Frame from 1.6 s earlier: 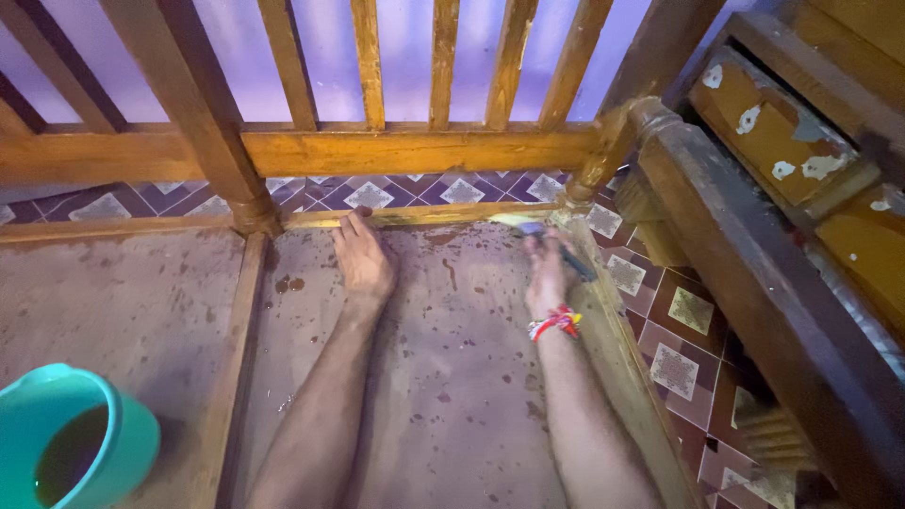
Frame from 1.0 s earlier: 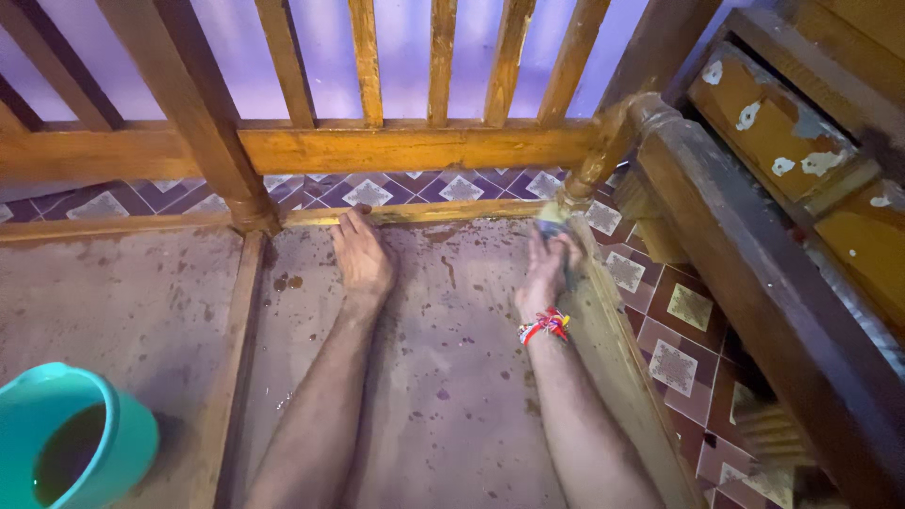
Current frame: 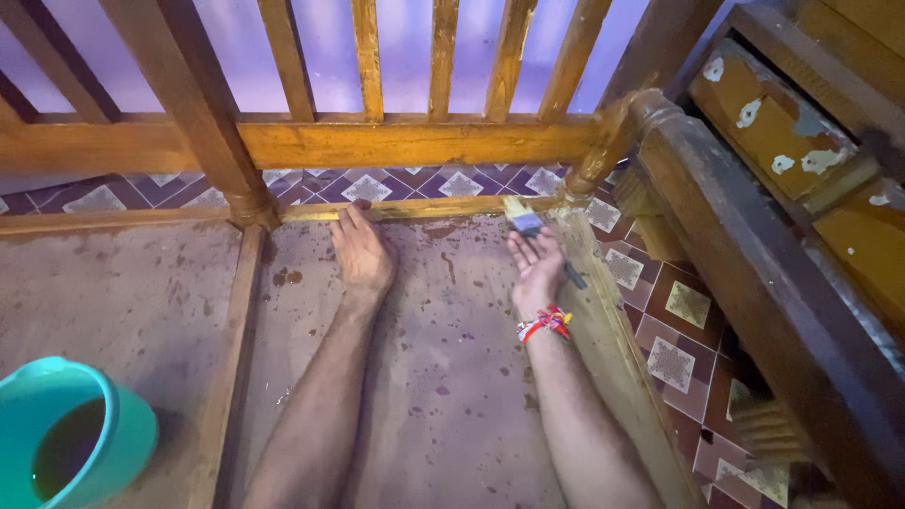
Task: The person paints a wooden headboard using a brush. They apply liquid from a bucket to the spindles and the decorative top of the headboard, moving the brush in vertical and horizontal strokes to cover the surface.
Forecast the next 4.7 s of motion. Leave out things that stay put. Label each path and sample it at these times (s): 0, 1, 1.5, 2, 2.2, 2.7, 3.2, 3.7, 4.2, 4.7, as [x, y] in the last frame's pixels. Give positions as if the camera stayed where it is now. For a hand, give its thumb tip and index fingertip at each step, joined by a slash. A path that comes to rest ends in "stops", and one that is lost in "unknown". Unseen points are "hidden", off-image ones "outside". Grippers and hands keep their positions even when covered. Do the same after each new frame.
paintbrush with dark handle: [539, 239] [565, 244] [437, 252] [446, 250] [473, 239] [470, 236] [385, 221] [290, 231] [376, 237] [307, 225]
left hand: [375, 242]/[359, 206] [376, 242]/[357, 207] [368, 241]/[342, 204] [372, 240]/[357, 203] [380, 243]/[357, 205] [401, 233]/[383, 198] [406, 218]/[400, 209] [293, 225]/[289, 218] [375, 234]/[378, 220] [310, 230]/[294, 201]
right hand: [543, 235]/[543, 228] [563, 241]/[570, 239] [434, 269]/[426, 251] [442, 256]/[434, 252] [476, 253]/[467, 241] [461, 244]/[456, 232] [436, 252]/[466, 210] [428, 257]/[439, 224] [432, 251]/[433, 234] [422, 246]/[428, 231]

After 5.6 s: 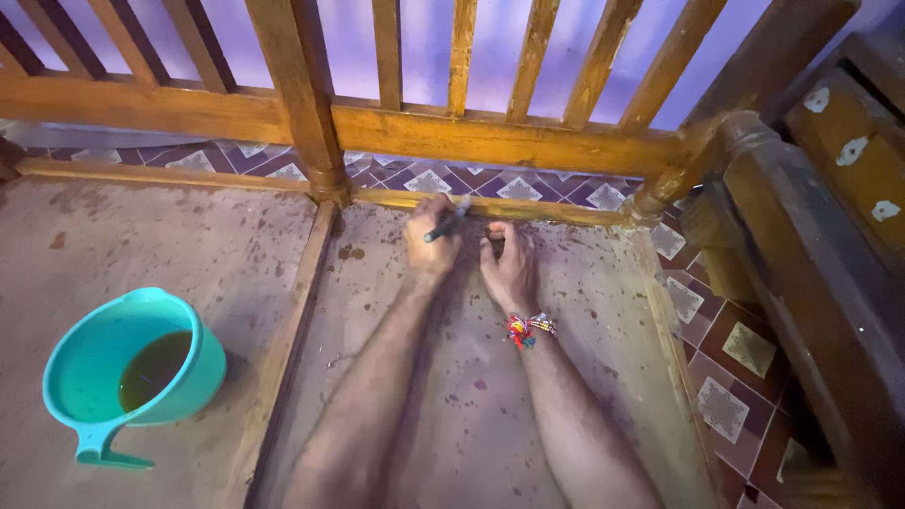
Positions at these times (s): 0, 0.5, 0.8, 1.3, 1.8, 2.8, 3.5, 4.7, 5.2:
paintbrush with dark handle: [450, 219] [379, 202] [456, 214] [414, 223] [436, 232] [404, 218] [456, 277] [532, 126] [544, 67]
left hand: [451, 222]/[449, 208] [377, 198]/[368, 182] [468, 218]/[462, 210] [412, 226]/[419, 212] [434, 236]/[437, 224] [409, 206]/[401, 203] [441, 272]/[452, 261] [456, 172]/[445, 148] [451, 167]/[441, 145]
right hand: [484, 241]/[492, 226] [484, 243]/[492, 227] [484, 241]/[495, 226] [485, 242]/[493, 228] [486, 242]/[493, 230] [485, 243]/[493, 229] [464, 291]/[476, 251] [521, 111]/[528, 90] [532, 59]/[545, 26]

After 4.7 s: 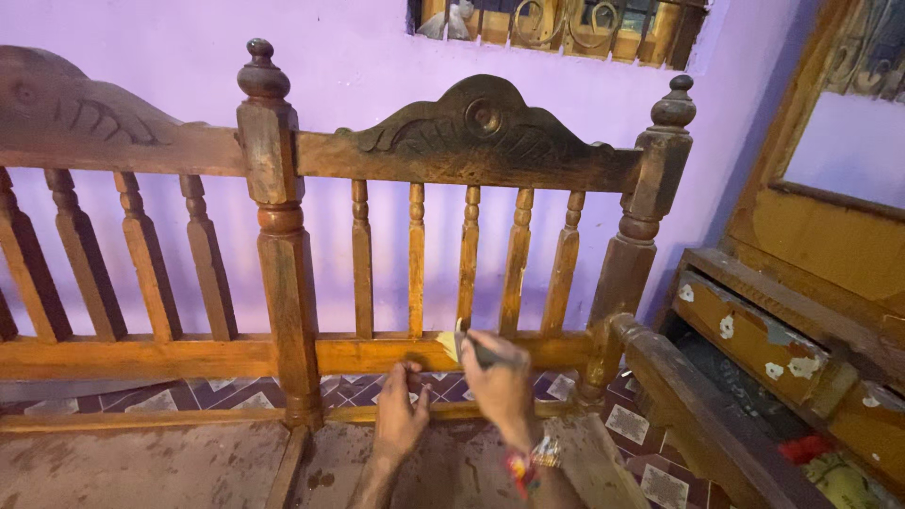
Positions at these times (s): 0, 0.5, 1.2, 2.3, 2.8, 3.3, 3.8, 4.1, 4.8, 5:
paintbrush with dark handle: [478, 352] [480, 311] [482, 316] [483, 333] [465, 354] [483, 361] [503, 242] [519, 252] [511, 266] [505, 310]
left hand: [426, 387]/[415, 368] [421, 383]/[412, 366] [389, 339]/[362, 303] [377, 331]/[346, 297] [364, 341]/[344, 304] [365, 339]/[350, 305] [375, 333]/[350, 308] stops
right hand: [468, 342]/[471, 327] [470, 308]/[476, 287] [472, 308]/[478, 285] [471, 333]/[479, 312] [460, 351]/[464, 336] [470, 354]/[476, 336] [494, 241]/[504, 218] [508, 250]/[519, 228] [494, 267]/[501, 247] [488, 311]/[490, 287]

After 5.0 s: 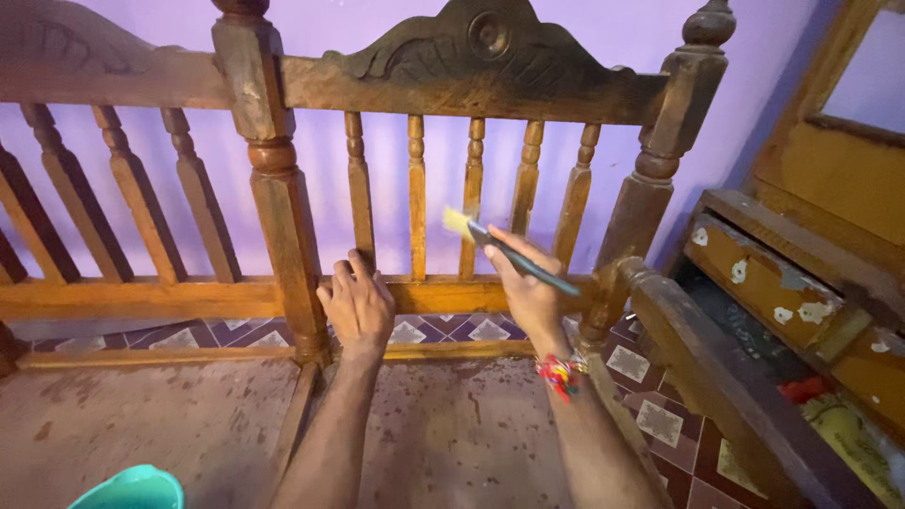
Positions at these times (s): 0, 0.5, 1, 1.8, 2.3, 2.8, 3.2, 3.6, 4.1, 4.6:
paintbrush with dark handle: [508, 252] [531, 214] [534, 211] [527, 234] [543, 286] [514, 304] [446, 293] [427, 260] [438, 278] [475, 164]
right hand: [489, 254]/[493, 228] [519, 210]/[528, 190] [524, 210]/[531, 192] [516, 235]/[520, 216] [529, 281]/[529, 267] [499, 292]/[504, 276] [449, 312]/[442, 280] [435, 265]/[439, 257] [443, 274]/[444, 271] [472, 160]/[465, 130]

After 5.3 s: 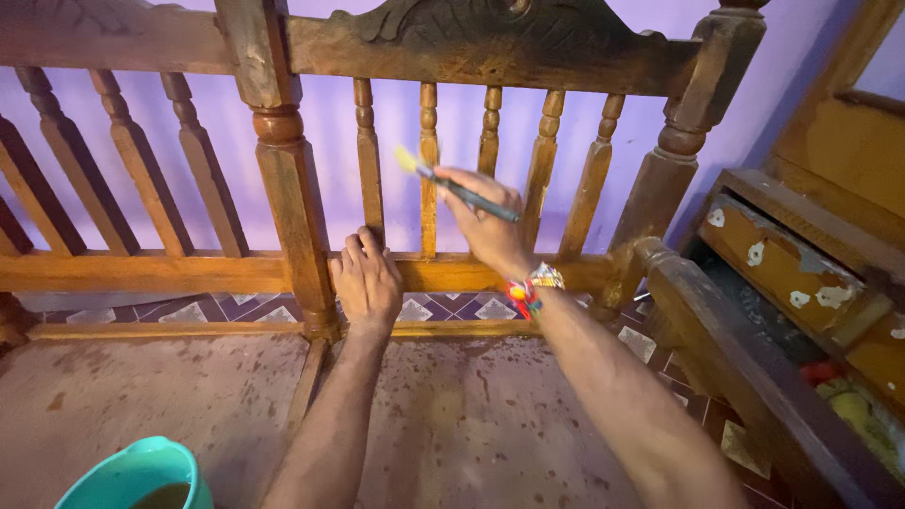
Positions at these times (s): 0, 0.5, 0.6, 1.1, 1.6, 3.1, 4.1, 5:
paintbrush with dark handle: [455, 188] [495, 119] [490, 136] [496, 137] [458, 229] [450, 260] [476, 267] [480, 258]
right hand: [445, 190]/[440, 172] [479, 125]/[489, 98] [480, 130]/[492, 102] [478, 140]/[488, 115] [443, 227]/[443, 208] [440, 257]/[439, 232] [471, 267]/[478, 248] [462, 257]/[469, 238]

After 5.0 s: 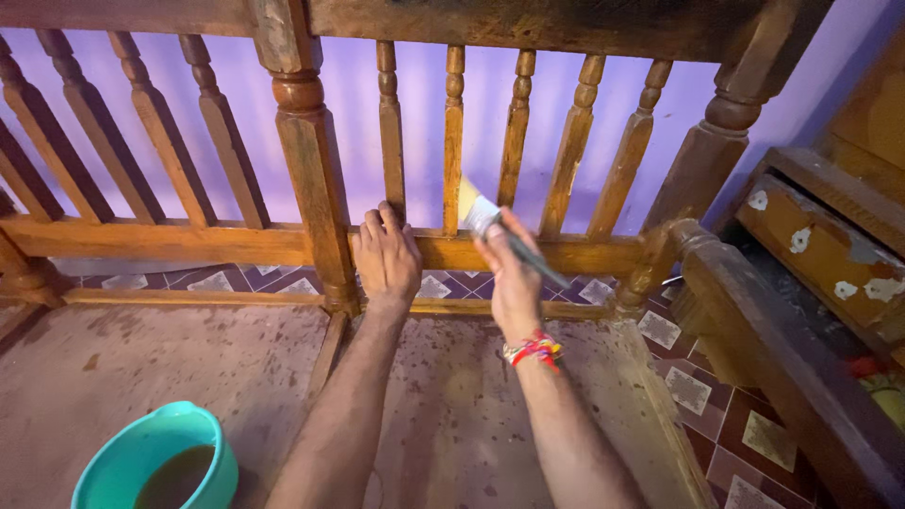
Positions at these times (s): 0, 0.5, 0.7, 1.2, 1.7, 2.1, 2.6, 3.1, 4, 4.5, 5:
paintbrush with dark handle: [506, 236] [498, 234] [524, 163] [490, 207] [465, 140] [497, 106] [498, 115] [468, 121] [525, 111] [510, 199] [529, 230]
right hand: [487, 235]/[494, 215] [485, 236]/[489, 217] [518, 163]/[532, 142] [476, 206]/[478, 188] [460, 137]/[456, 115] [485, 101]/[486, 82] [495, 104]/[491, 88] [477, 114]/[475, 92] [509, 117]/[512, 96] [492, 198]/[500, 179] [515, 228]/[519, 214]

